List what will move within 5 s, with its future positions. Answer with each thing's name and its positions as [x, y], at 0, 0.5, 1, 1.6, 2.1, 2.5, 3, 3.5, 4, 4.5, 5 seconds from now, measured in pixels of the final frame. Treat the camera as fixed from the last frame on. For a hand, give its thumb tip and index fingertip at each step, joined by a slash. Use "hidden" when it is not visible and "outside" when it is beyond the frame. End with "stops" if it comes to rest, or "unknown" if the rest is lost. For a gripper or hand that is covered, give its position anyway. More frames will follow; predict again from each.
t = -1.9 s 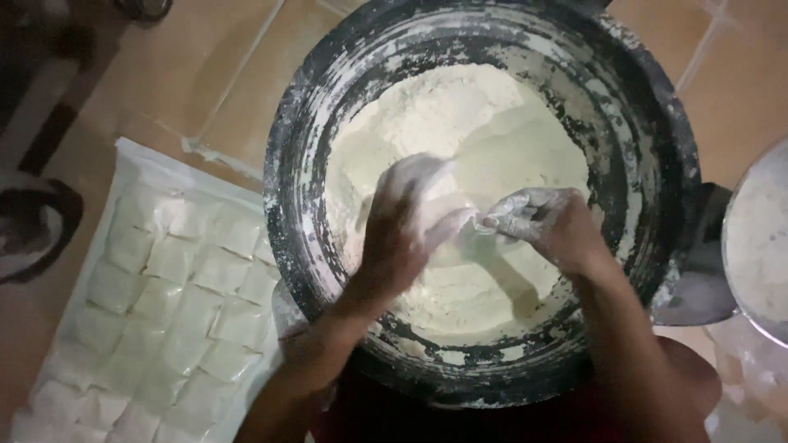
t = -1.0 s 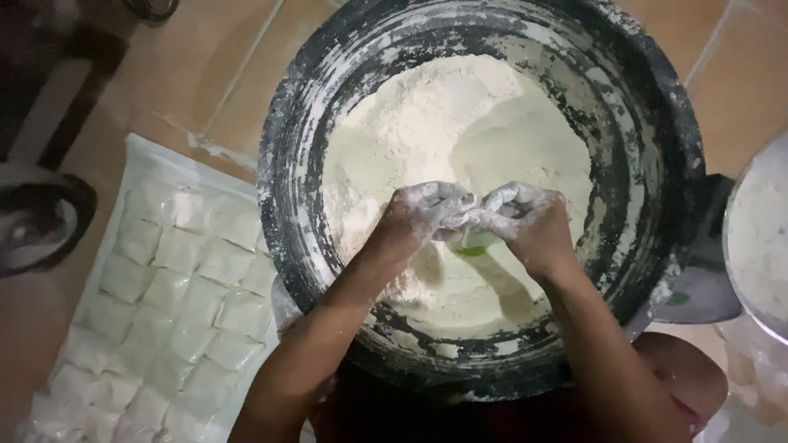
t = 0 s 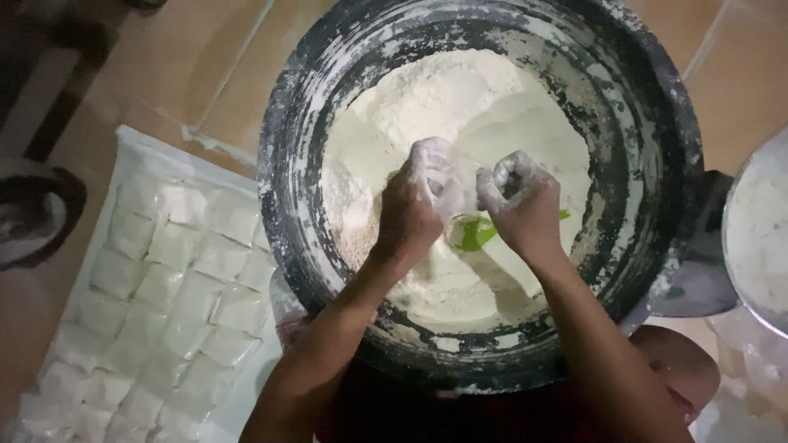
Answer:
green plastic scoop: [485, 230] [485, 230] [476, 209] [439, 212] [529, 244] [550, 245] [545, 246] [520, 215] [486, 210] [488, 184] [509, 214]
small clear plastic bag: [464, 197] [439, 183] [408, 168] [406, 159] [453, 204] [464, 213] [468, 224] [469, 223] [454, 217] [408, 203] [410, 220]
left hand: [455, 178]/[442, 148] [419, 182]/[421, 176] [403, 156]/[404, 145] [401, 151]/[402, 142] [443, 201]/[464, 173] [467, 204]/[474, 178] [470, 207]/[473, 192] [478, 215]/[474, 204] [458, 198]/[458, 191] [408, 193]/[407, 183] [407, 209]/[408, 203]
right hand: [486, 178]/[499, 192] [500, 218]/[505, 200] [533, 210]/[533, 210] [477, 221]/[477, 208] [544, 248]/[557, 230] [553, 253]/[563, 236] [546, 253]/[555, 238] [517, 221]/[523, 218] [523, 230]/[521, 221] [525, 196]/[528, 196] [519, 224]/[529, 218]

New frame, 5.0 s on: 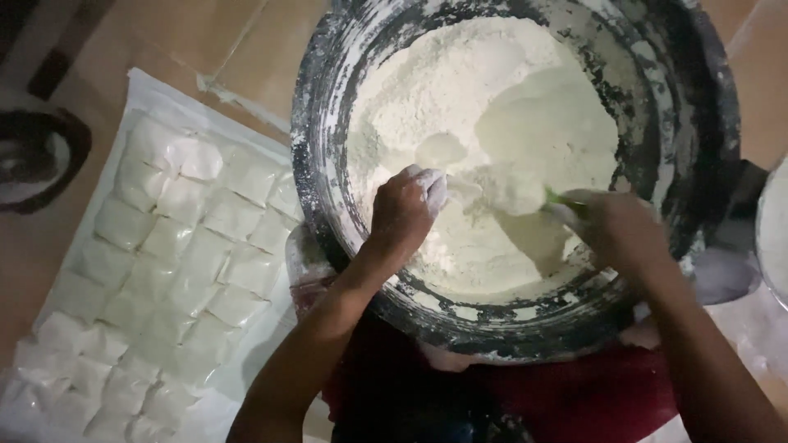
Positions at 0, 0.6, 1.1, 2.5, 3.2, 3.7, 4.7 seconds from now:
green plastic scoop: [547, 197] [525, 215] [492, 197] [546, 224] stops
small clear plastic bag: [443, 197] [463, 212] [458, 202] [461, 210] [548, 189] outside outside
left hand: [442, 185]/[442, 180] [474, 204]/[468, 202] [446, 208]/[442, 199] [474, 187]/[462, 181] [563, 164]/[542, 163] outside outside
right hand: [551, 209]/[559, 203] [537, 227]/[536, 225] [502, 221]/[507, 228] [491, 225]/[498, 226] [596, 213]/[607, 212] outside outside

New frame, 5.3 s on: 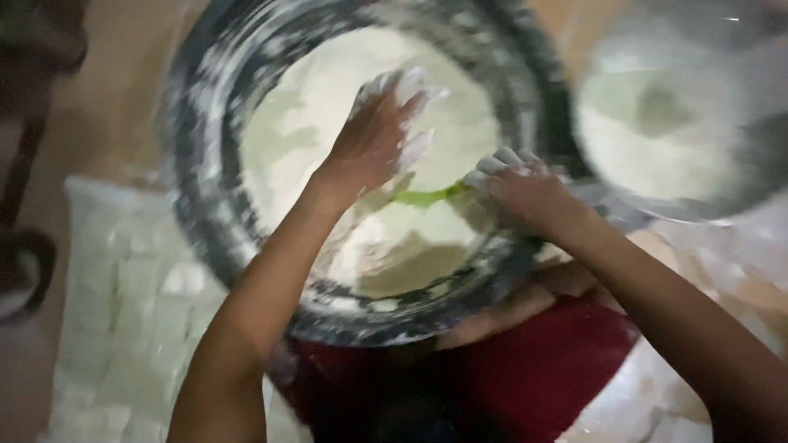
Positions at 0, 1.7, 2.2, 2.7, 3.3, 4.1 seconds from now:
green plastic scoop: [427, 196] hidden outside outside [443, 211] [443, 211]
small clear plastic bag: [665, 98] [760, 96] [756, 109] [762, 103] outside [763, 84]
left hand: [409, 142]/[423, 99] [718, 89]/[761, 68] [726, 69]/[741, 65] [721, 68]/[767, 50] [659, 50]/[697, 13] [731, 18]/[721, 20]

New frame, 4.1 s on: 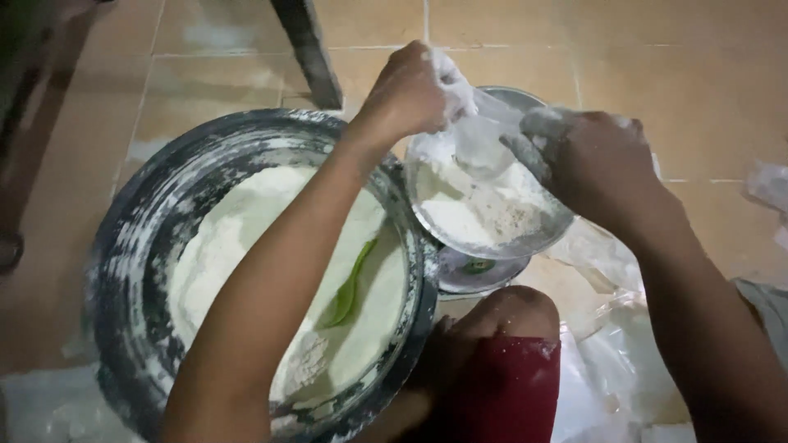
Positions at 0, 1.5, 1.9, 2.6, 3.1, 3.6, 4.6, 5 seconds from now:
small clear plastic bag: [483, 141] outside outside outside outside hidden hidden hidden
small clear plastic bag: hidden hidden hidden hidden hidden hidden [578, 370] [537, 348]
left hand: [460, 103]/[459, 105] [182, 424]/[170, 406] outside outside outside outside [583, 336]/[577, 317] [546, 301]/[549, 289]
right hand: [514, 143]/[534, 139] outside outside outside outside [491, 341]/[489, 332] [618, 368]/[614, 365] [582, 367]/[574, 360]

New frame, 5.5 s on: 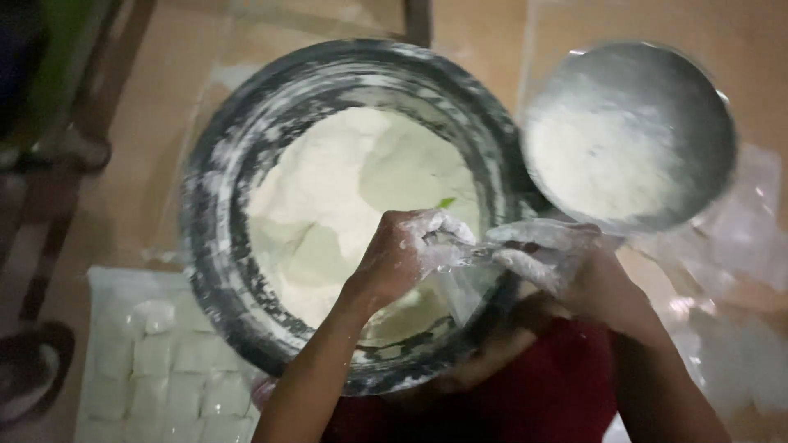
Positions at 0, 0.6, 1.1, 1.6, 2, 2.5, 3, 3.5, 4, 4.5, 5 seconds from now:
green plastic scoop: [445, 204] [445, 204] [445, 204] [445, 204] [445, 204] [445, 204] [445, 204] [404, 206] [375, 214] [431, 196] [402, 209]
small clear plastic bag: [468, 281] [371, 218] [367, 227] [366, 217] [361, 217] [371, 221] [301, 176] [265, 172] [302, 191] [381, 224] [399, 224]
left hand: [468, 254]/[465, 234] [358, 196]/[348, 184] [348, 200]/[347, 193] [337, 198]/[331, 197] [353, 197]/[330, 179] [348, 224]/[342, 190] [281, 179]/[282, 172] [255, 167]/[254, 169] [285, 180]/[291, 181] [369, 196]/[369, 196] [393, 217]/[393, 207]
right hand: [512, 283]/[502, 236] [370, 194]/[384, 195] [365, 208]/[372, 200] [374, 187]/[389, 192] [363, 195]/[383, 195] [381, 196]/[389, 196] [456, 206]/[458, 207] [442, 195]/[446, 190] [392, 214]/[402, 211] [464, 208]/[469, 194] [430, 208]/[438, 214]

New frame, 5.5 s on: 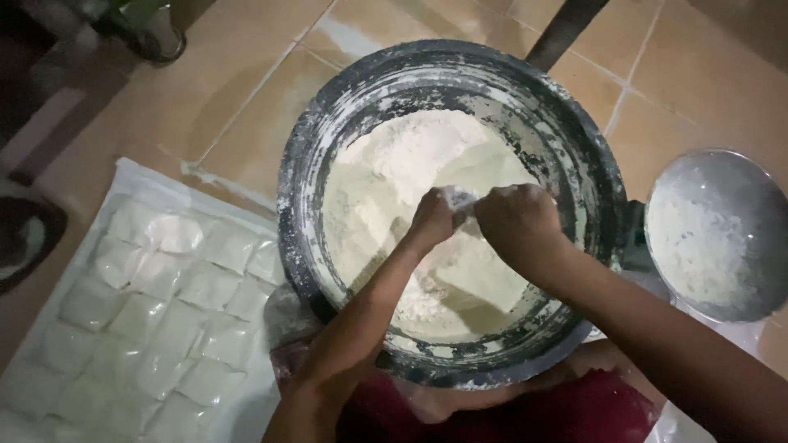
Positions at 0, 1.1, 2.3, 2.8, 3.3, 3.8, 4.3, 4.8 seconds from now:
green plastic scoop: hidden [517, 189] [472, 203] [484, 260] stops
small clear plastic bag: [461, 215] [435, 212] [460, 219] [461, 196] [532, 193] [765, 250] [739, 255] [725, 221]
left hand: [471, 214]/[453, 196] [430, 198]/[428, 195] [447, 208]/[449, 204] [455, 191]/[461, 184] [500, 178]/[502, 166] outside/[784, 197] [749, 221]/[780, 226] [646, 172]/[712, 159]
right hand: [522, 209]/[513, 234] [548, 196]/[548, 186] [506, 196]/[504, 221] [518, 250]/[516, 221] [590, 236]/[581, 215] outside [772, 287]/[771, 263] [656, 288]/[649, 260]

